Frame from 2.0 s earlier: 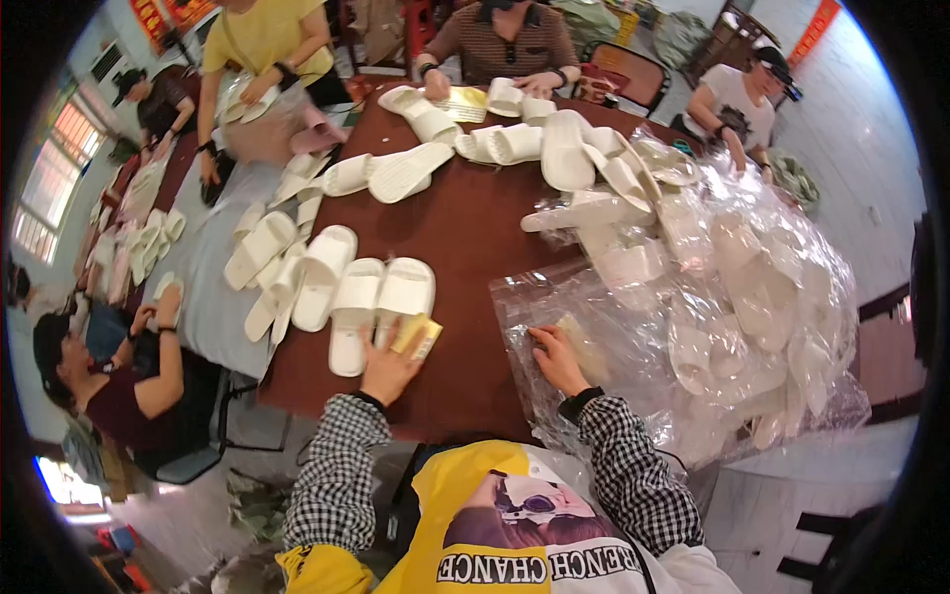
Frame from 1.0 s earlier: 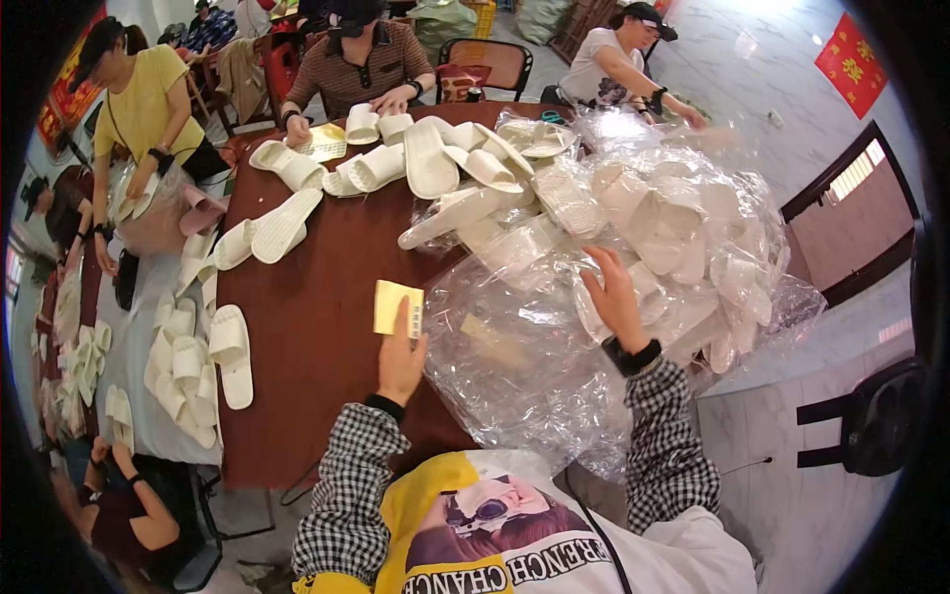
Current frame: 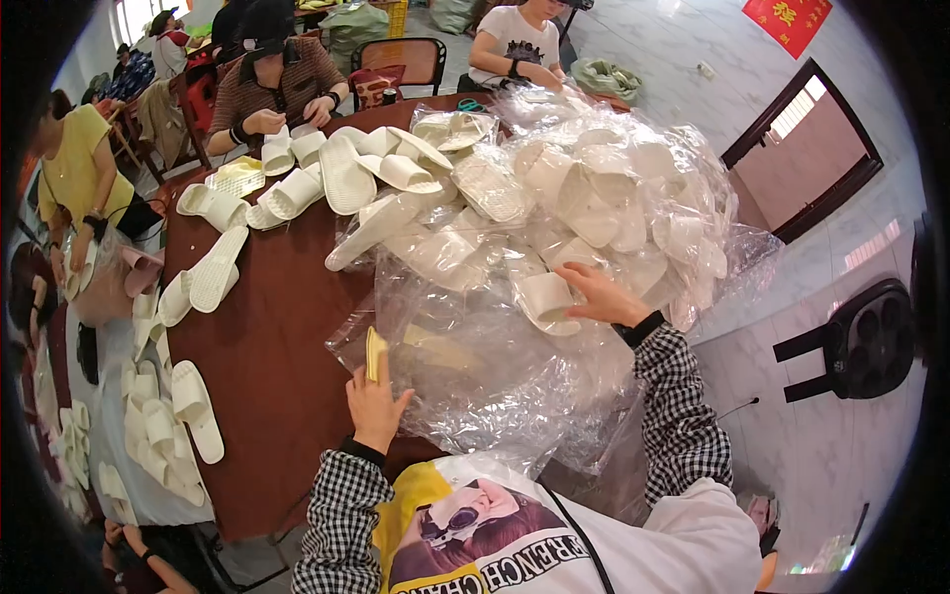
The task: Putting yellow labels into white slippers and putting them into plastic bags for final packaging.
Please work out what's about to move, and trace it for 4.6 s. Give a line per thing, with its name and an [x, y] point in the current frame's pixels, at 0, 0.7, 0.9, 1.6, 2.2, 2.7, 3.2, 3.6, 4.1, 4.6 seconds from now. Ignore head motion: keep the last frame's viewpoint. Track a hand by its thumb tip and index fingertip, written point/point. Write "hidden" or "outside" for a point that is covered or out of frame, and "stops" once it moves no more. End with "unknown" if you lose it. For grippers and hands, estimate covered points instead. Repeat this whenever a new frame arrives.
yellow label sheet: [376, 353] [445, 371] [464, 358] [376, 410] [285, 458] [316, 409] [289, 419] [280, 420] [256, 424] [127, 441]
white slipper: [543, 294] [560, 225] [541, 210] [276, 284] [302, 393] [306, 366] [330, 363] [346, 362] [344, 365] [332, 371]
white slipper: hidden [566, 254] [545, 246] [319, 373] [359, 360] [364, 386] [362, 418] [375, 409] [371, 414] [351, 422]
clear plastic bag: [552, 301] [562, 243] [534, 224] [294, 323] [329, 379] [327, 372] [342, 398] [345, 399] [324, 405] [192, 376]
left hand: [409, 394]/[381, 351] [472, 422]/[447, 365] [487, 400]/[467, 353] [471, 406]/[464, 374] [306, 467]/[301, 448] [355, 441]/[318, 399] [323, 428]/[294, 406] [315, 431]/[283, 408] [263, 423]/[268, 424] [152, 440]/[147, 430]
right hand: [567, 312]/[556, 270] [589, 238]/[571, 206] [601, 250]/[576, 184] [366, 386]/[299, 284] [397, 356]/[376, 338] [367, 345]/[361, 342] [367, 397]/[345, 385] [372, 388]/[362, 383] [376, 389]/[359, 385] [366, 399]/[348, 384]

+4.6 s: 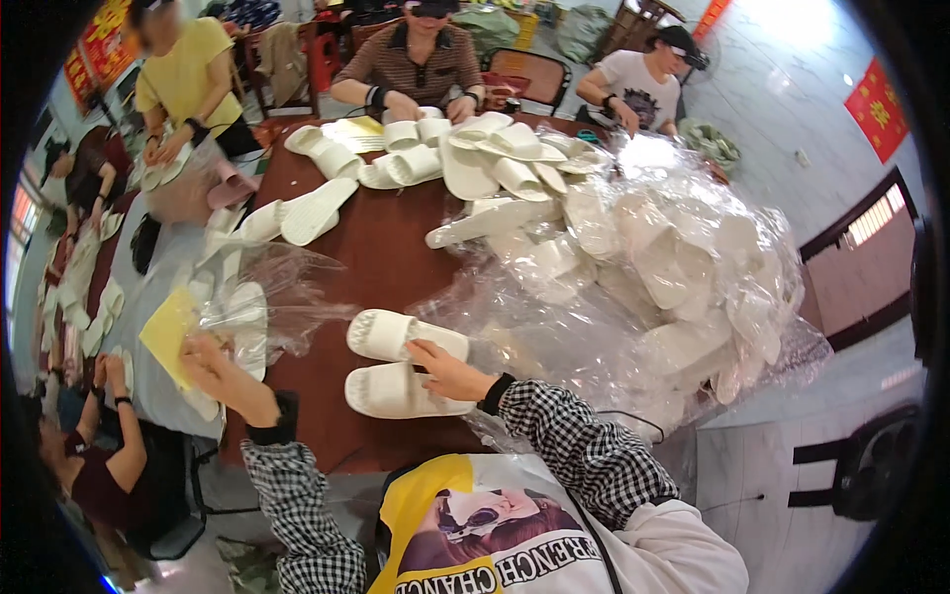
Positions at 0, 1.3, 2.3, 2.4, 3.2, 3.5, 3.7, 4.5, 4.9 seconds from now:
yellow label sheet: [174, 333] [530, 373] [514, 375] [512, 374] [527, 357] [575, 318] [574, 280] [518, 378] [316, 402]
clear plastic bag: [267, 297] [528, 339] [505, 349] [505, 350] hidden hidden hidden hidden hidden
stack of clear plastic bags: [542, 342] [542, 342] [551, 385] [551, 386] [576, 388] [603, 378] [612, 344] [619, 382] [619, 382]
bagged pair of white slippers: hidden [759, 335] [759, 335] [759, 335] [743, 349] [792, 310] [792, 254] [598, 306] [613, 311]
left hand: [203, 342]/[199, 330] [529, 424]/[541, 370] [545, 402]/[533, 390] [544, 399]/[531, 394] [552, 375]/[543, 376] [590, 341]/[578, 343] [618, 313]/[603, 300] [530, 415]/[519, 380] [356, 422]/[318, 396]
right hand: [425, 375]/[413, 356] [602, 352]/[605, 312] [545, 434]/[542, 403] [547, 437]/[542, 406] [735, 364]/[753, 358] [775, 336]/[782, 327] [782, 307]/[799, 282] [631, 339]/[631, 316] [700, 344]/[691, 308]

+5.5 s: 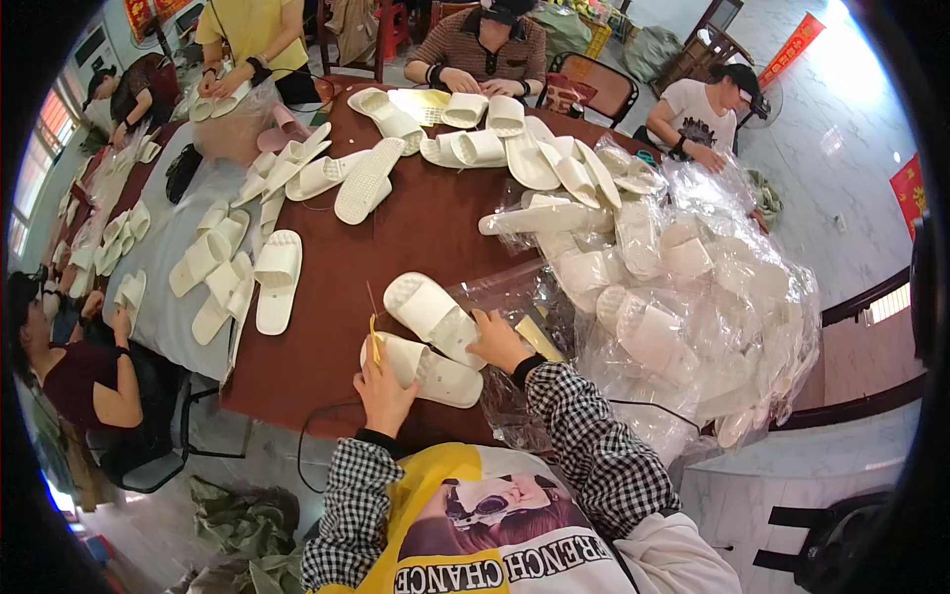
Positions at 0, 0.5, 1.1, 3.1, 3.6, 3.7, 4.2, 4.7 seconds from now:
yellow label sheet: [374, 342] [405, 306] [392, 304] [387, 370] stops
white slipper: [433, 316] [470, 336] [475, 360] [482, 360] [483, 360] [483, 362] [484, 357] [485, 353]
white slipper: [423, 371] [433, 360] [417, 351] [432, 356] stops
left hand: [412, 382]/[377, 338] [411, 353]/[410, 298] [392, 342]/[396, 304] [424, 409]/[390, 365] stops
right hand: [474, 344]/[478, 311] [489, 382]/[490, 358] [497, 359]/[488, 318] [484, 391]/[486, 387] [483, 387]/[484, 383] [483, 389]/[485, 385] [484, 387]/[487, 381] [443, 375]/[447, 367]

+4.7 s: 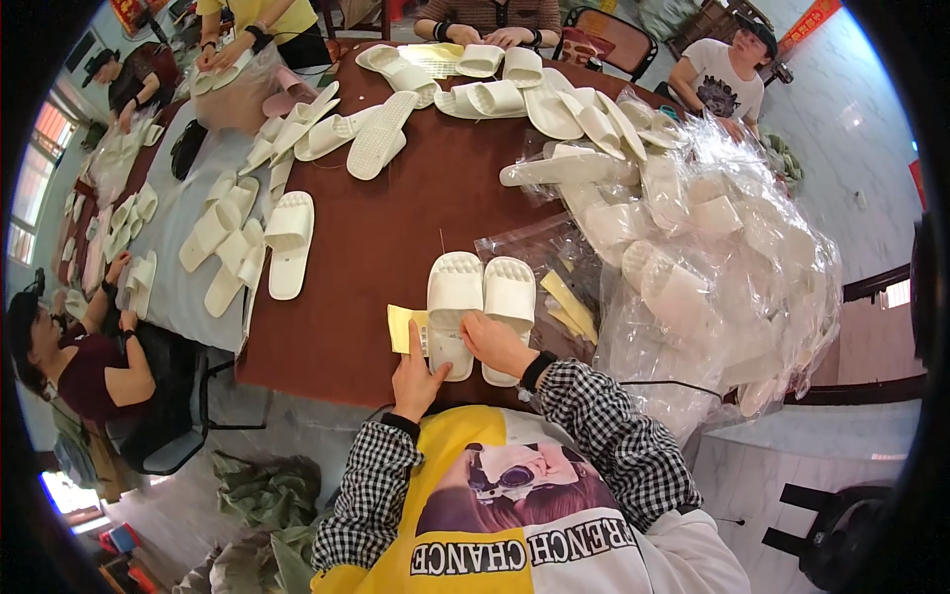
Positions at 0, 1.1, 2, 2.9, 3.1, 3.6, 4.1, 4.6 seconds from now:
yellow label sheet: [405, 328] [408, 311] [403, 310] [398, 310] [397, 309] [397, 308] [394, 317] [425, 330]
left hand: [449, 370]/[408, 324] [448, 337]/[414, 307] [447, 341]/[412, 304] [440, 337]/[408, 302] [438, 339]/[407, 303] [437, 338]/[406, 303] [437, 351]/[401, 309] [459, 372]/[428, 317]
right hand: [463, 335]/[468, 327] [454, 332]/[461, 326] [450, 329]/[455, 321] [442, 330]/[450, 321] [442, 331]/[449, 321] [444, 331]/[450, 322] [500, 318]/[502, 289] [519, 320]/[517, 280]

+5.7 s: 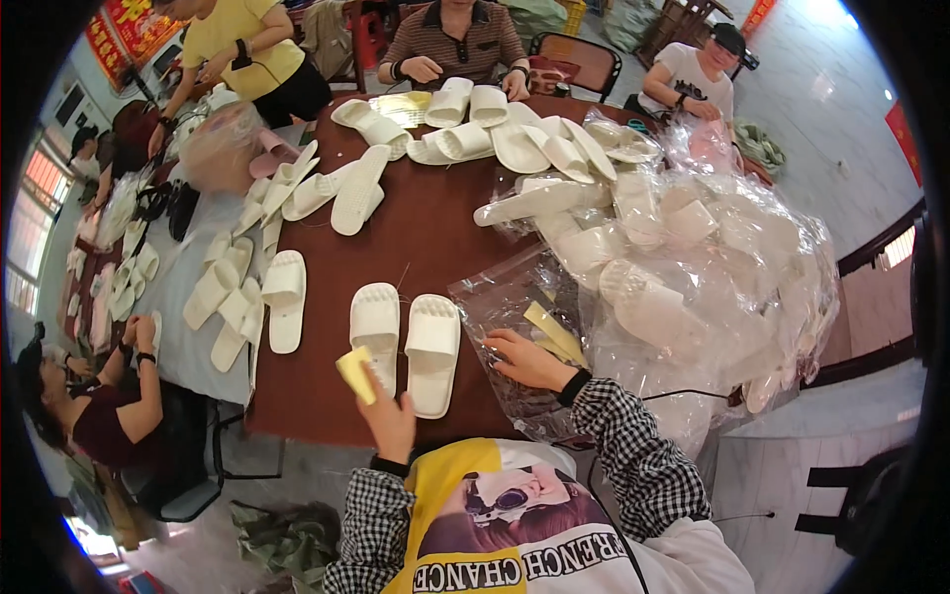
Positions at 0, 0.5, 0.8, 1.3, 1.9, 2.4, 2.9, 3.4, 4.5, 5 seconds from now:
yellow label sheet: [356, 373] [408, 349] [344, 331] [260, 324] [330, 353] [452, 272] [498, 268] [456, 282] [560, 365] hidden
white slipper: [430, 353] [423, 337] [361, 322] [282, 307] stops
white slipper: [374, 339] [367, 343] [314, 332] [254, 328] [246, 319] [246, 319] [246, 319] [246, 319] hidden hidden
bagged pair of white slippers: [653, 307] [653, 307] [653, 307] [653, 307] [653, 307] [653, 307] [653, 307] [653, 307] [653, 307] [625, 284]
white slipper: [531, 202] [531, 202] [518, 206] [529, 215] [497, 234] [508, 262] [534, 262] [500, 287] [471, 267] [471, 267]
white slipper: hidden hidden hidden hidden [527, 210] [527, 215] [531, 224] hidden [469, 198] [469, 198]
clear plastic bag: [537, 205] [537, 205] [527, 207] [535, 213] [513, 226] [524, 235] [532, 239] [561, 231] hidden hidden
left hand: [408, 397]/[363, 364] [437, 385]/[413, 346] [373, 364]/[346, 322] [286, 346]/[259, 319] [367, 372]/[335, 341] [473, 310]/[459, 272] [503, 309]/[503, 268] [457, 316]/[470, 282] [579, 381]/[576, 380] [622, 382]/[619, 385]
right hand: [498, 367]/[486, 343] [506, 321]/[494, 294] [546, 221]/[541, 198] [570, 222]/[561, 190] [568, 228]/[565, 227] [590, 207]/[591, 207] [582, 218]/[588, 204] [628, 181]/[622, 168] [685, 377]/[731, 326] [650, 336]/[671, 295]

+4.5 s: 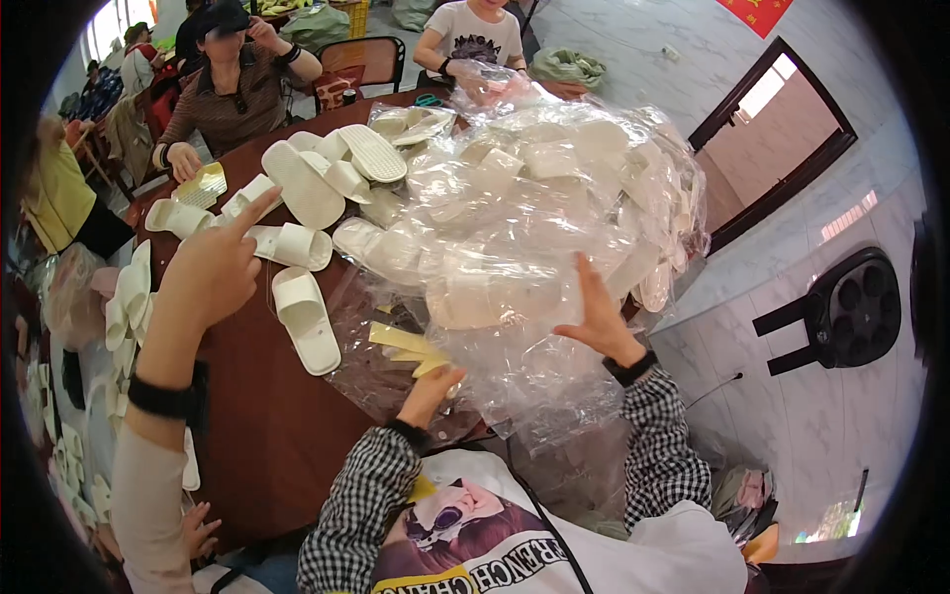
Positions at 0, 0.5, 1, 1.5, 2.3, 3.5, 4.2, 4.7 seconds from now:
yellow label sheet: [432, 365] hidden hidden hidden hidden [250, 495] [297, 472] hidden
stack of clear plastic bags: [520, 349] [510, 342] [357, 350] [340, 363] [303, 391] [233, 405] [248, 414] [231, 410]
bagged pair of white slippers: [482, 297] [445, 265] [517, 194] [500, 261] [500, 261] [500, 261] [500, 261] hidden
left hand: [456, 371]/[456, 371] [498, 353]/[499, 356] [248, 242]/[252, 230] [377, 369]/[391, 364] [221, 353]/[205, 329] [229, 500]/[230, 487] [317, 466]/[304, 458] [304, 503]/[309, 492]
right hand: [556, 321]/[578, 254] [500, 300]/[503, 253] [538, 238]/[564, 192] [484, 365]/[476, 360] [525, 302]/[505, 284] [282, 444]/[263, 424] [345, 372]/[348, 328] [381, 235]/[369, 186]

